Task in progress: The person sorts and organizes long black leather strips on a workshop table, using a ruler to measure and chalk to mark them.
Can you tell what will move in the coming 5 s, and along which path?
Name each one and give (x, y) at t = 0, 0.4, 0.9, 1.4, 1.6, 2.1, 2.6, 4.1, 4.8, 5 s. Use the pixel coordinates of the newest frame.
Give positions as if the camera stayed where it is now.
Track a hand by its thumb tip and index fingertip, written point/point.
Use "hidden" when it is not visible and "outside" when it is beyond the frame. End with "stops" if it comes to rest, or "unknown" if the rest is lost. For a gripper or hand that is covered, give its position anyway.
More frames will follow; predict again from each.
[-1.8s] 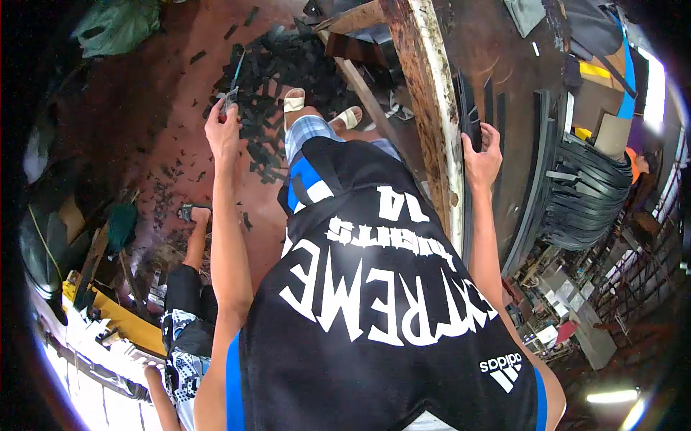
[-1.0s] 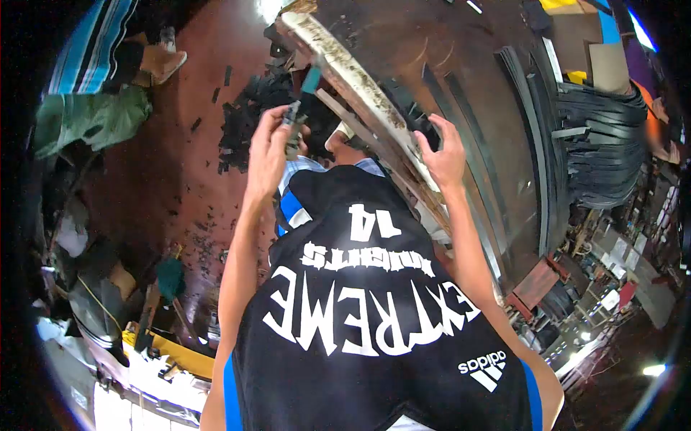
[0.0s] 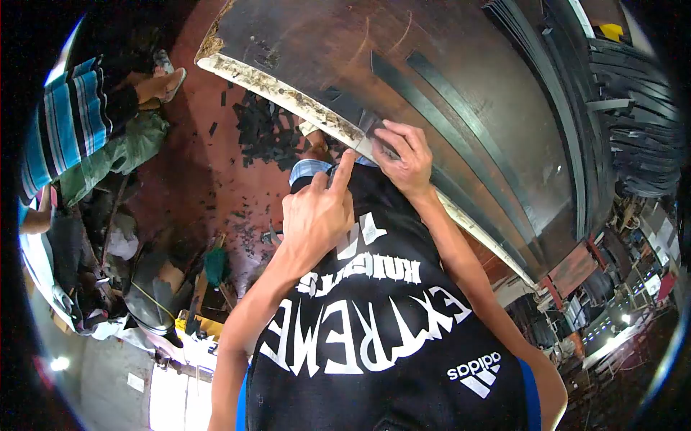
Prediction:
knife with teal blade and red handle: (348, 162) (351, 159) (358, 149) (354, 155) (351, 154) (354, 151) (369, 141) (369, 134) (363, 138) (355, 148)
stack of black leather strips: (448, 191) (449, 184) (449, 178) (450, 176) (450, 177) (448, 181) (449, 177) (450, 158) (448, 152) (447, 161)
left hand: (337, 192)/(350, 153) (340, 198)/(351, 152) (341, 192)/(359, 146) (336, 201)/(355, 154) (333, 197)/(353, 153) (342, 193)/(354, 150) (354, 187)/(366, 140) (365, 189)/(364, 130) (350, 188)/(359, 135) (339, 186)/(354, 143)

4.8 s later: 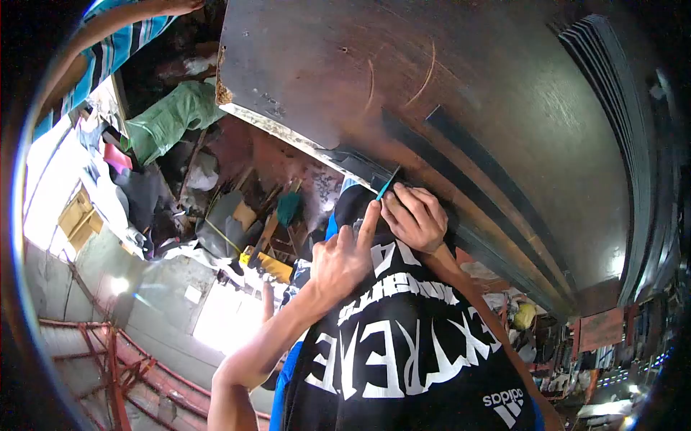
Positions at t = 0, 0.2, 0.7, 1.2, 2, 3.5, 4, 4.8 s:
knife with teal blade and red handle: (379, 197) (376, 198) (378, 195) (366, 218) (372, 211) (374, 206) (369, 209) (376, 203)
stack of black leather strips: (464, 232) (459, 242) (453, 255) (457, 255) (463, 247) (459, 258) (454, 259) (464, 248)
left hand: (357, 244)/(369, 201) (359, 226)/(368, 202) (362, 214)/(371, 201) (345, 249)/(360, 222) (351, 251)/(367, 211) (358, 248)/(369, 208) (354, 241)/(364, 210) (365, 253)/(371, 202)

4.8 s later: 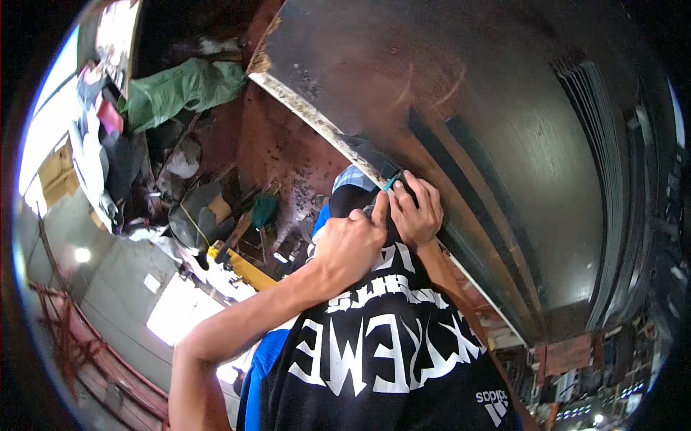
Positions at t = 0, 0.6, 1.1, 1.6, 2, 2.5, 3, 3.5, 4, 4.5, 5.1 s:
knife with teal blade and red handle: (383, 190) (377, 191) (372, 197) (361, 201) (342, 188) (359, 201) (376, 195) (387, 186) (378, 188) stops
stack of black leather strips: (456, 242) (443, 249) (440, 255) (444, 257) (440, 260) (438, 263) (447, 253) (454, 245) (444, 253) (446, 255) (443, 258)
left hand: (365, 237)/(379, 188) (349, 219)/(369, 196) (353, 231)/(369, 198) (336, 226)/(355, 200) (340, 210)/(340, 191) (348, 224)/(356, 196) (356, 229)/(369, 194) (365, 228)/(382, 186) (357, 214)/(372, 193) (357, 225)/(373, 191) (359, 214)/(370, 192)

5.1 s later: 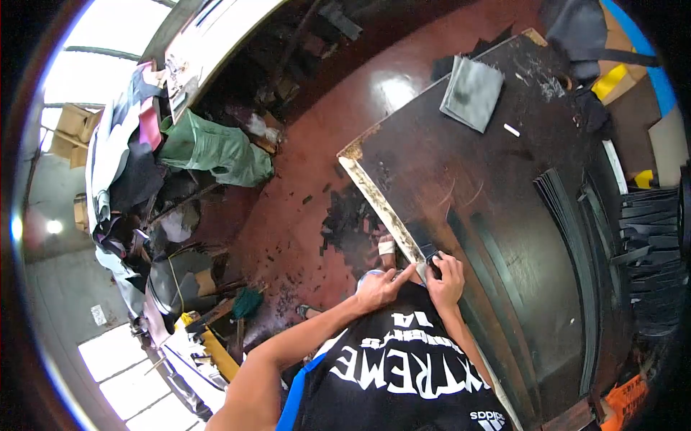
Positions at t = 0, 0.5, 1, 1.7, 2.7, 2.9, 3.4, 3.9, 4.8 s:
left hand: (397, 286)/(415, 263) (398, 284)/(416, 263) (400, 286)/(417, 262) (393, 286)/(413, 263) (410, 282)/(424, 253) (397, 291)/(414, 261) (421, 277)/(423, 263) (401, 283)/(415, 260) (398, 286)/(407, 266)

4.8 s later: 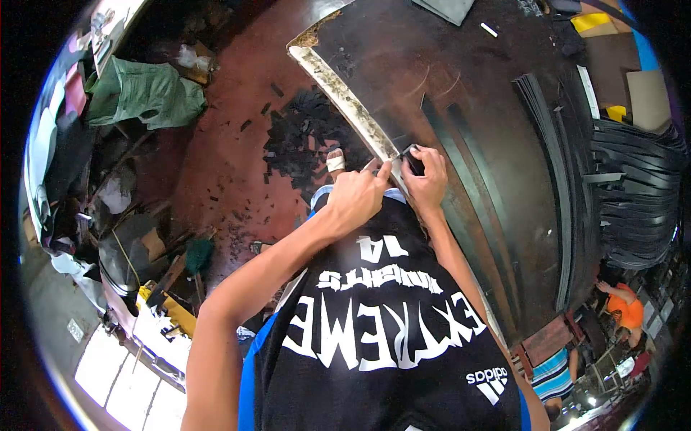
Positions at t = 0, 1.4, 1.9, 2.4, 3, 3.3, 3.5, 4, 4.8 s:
knife with teal blade and red handle: (391, 161) (349, 131) (372, 48) (364, 57) stops
stack of black leather strips: (453, 215) (449, 220) (455, 232) (460, 241) (462, 246) (461, 248) (463, 248) (465, 255) (470, 261)
left hand: (376, 186)/(383, 162) (329, 149)/(354, 128) (368, 68)/(381, 45) (368, 144)/(371, 136) (404, 154)/(403, 147) (388, 147)/(386, 145) (343, 158)/(338, 157) (352, 141)/(353, 135) (446, 217)/(458, 207)
right hand: (407, 161)/(414, 153) (406, 159)/(417, 146) (414, 173)/(431, 154) (423, 175)/(440, 161) (417, 174)/(434, 158) (415, 176)/(433, 160) (421, 179)/(439, 162) (437, 209)/(459, 189) (489, 305)/(499, 297)

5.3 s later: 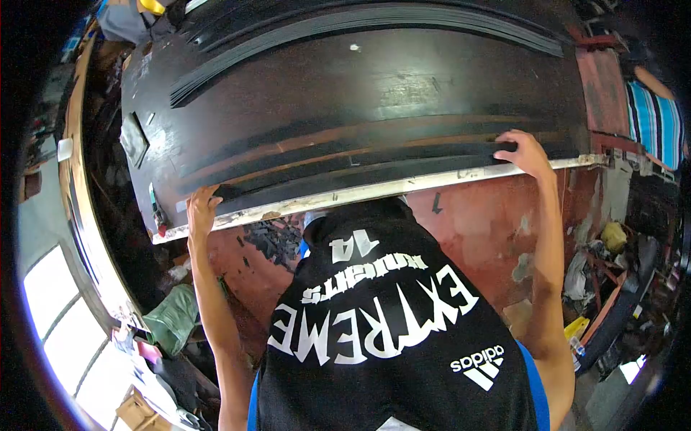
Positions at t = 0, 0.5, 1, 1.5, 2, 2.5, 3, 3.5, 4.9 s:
stack of black leather strips: (362, 173) (376, 171) (376, 171) (376, 171) (376, 171) (376, 171) (376, 171) (381, 171) (368, 175)
long black leather strip: (362, 116) (362, 116) (366, 131) outside outside outside hidden hidden hidden
left hand: (219, 198)/(216, 186) (237, 173)/(234, 160) (209, 165)/(205, 162) (239, 7)/(237, 7) (251, 3)/(249, 3) outside (237, 145)/(240, 126) (285, 203)/(283, 178) (267, 203)/(271, 182)
right hand: (496, 156)/(499, 141) (494, 134)/(495, 120) (526, 97)/(528, 92) outside outside outside (505, 135)/(503, 114) (502, 169)/(497, 148) (493, 167)/(490, 148)

